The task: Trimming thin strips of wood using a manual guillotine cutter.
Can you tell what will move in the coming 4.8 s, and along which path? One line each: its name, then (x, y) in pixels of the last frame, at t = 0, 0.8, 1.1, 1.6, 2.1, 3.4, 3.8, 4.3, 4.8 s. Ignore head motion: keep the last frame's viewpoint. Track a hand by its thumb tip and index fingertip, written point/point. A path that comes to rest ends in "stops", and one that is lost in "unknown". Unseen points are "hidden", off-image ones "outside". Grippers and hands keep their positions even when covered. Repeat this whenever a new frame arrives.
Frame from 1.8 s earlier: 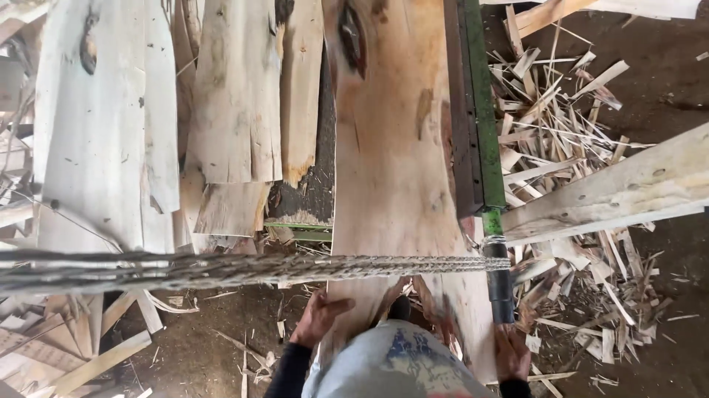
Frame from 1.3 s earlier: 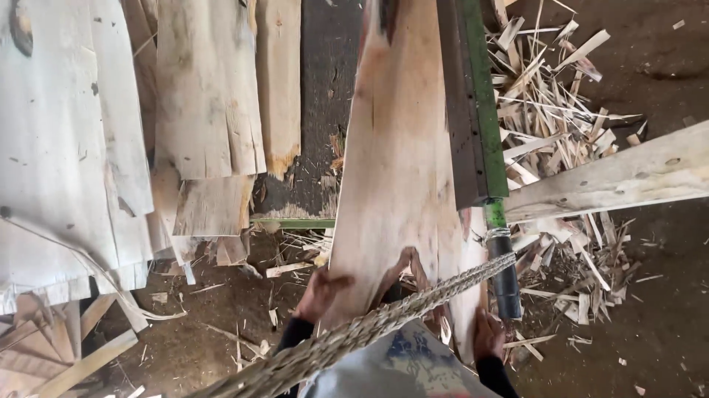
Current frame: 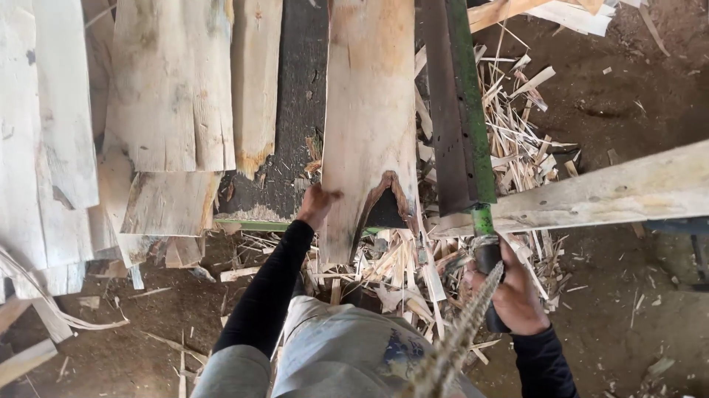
knotted wood veneer sheet: (370, 111) (364, 118) (365, 118) (359, 116) (369, 117) (388, 90) (393, 125) (391, 143) (397, 131)
green guillotine blade arm with black handle: (465, 127) (442, 131) (430, 139) (450, 131) (470, 125) (471, 119) (470, 124) (480, 124) (473, 130)
left hand: (342, 194)/(337, 190) (339, 196)/(337, 192) (340, 197)/(337, 194) (326, 207)/(326, 204) (343, 210)/(319, 187) (362, 137)/(360, 139) (353, 205)/(356, 192) (363, 225)/(354, 207) (377, 216)/(365, 189)
right hand: (467, 274)/(474, 247) (451, 266)/(458, 245) (432, 271)/(449, 244) (444, 264)/(453, 255) (464, 264)/(463, 254) (457, 268)/(460, 253) (462, 268)/(464, 250) (473, 277)/(475, 261) (469, 281)/(471, 260)

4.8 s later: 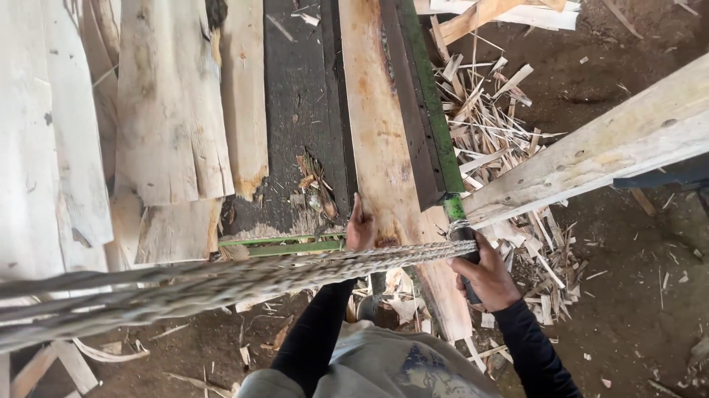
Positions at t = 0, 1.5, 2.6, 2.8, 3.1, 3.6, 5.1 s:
knotted wood veneer sheet: (380, 138) (382, 124) (380, 141) (372, 136) (375, 138) (373, 138) (365, 137)
green guillotine blade arm with black handle: (430, 119) (428, 124) (424, 139) (408, 142) (409, 146) (409, 149) (428, 145)
left hand: (371, 220)/(357, 195) (382, 194)/(371, 176) (379, 193)/(367, 177) (377, 194)/(366, 176) (375, 193)/(365, 176) (376, 191)/(364, 174) (367, 194)/(370, 194)
right hand: (450, 261)/(452, 243) (444, 267)/(448, 237) (440, 263)/(447, 246) (424, 264)/(435, 239) (421, 265)/(433, 244) (424, 268)/(432, 245) (453, 265)/(450, 246)

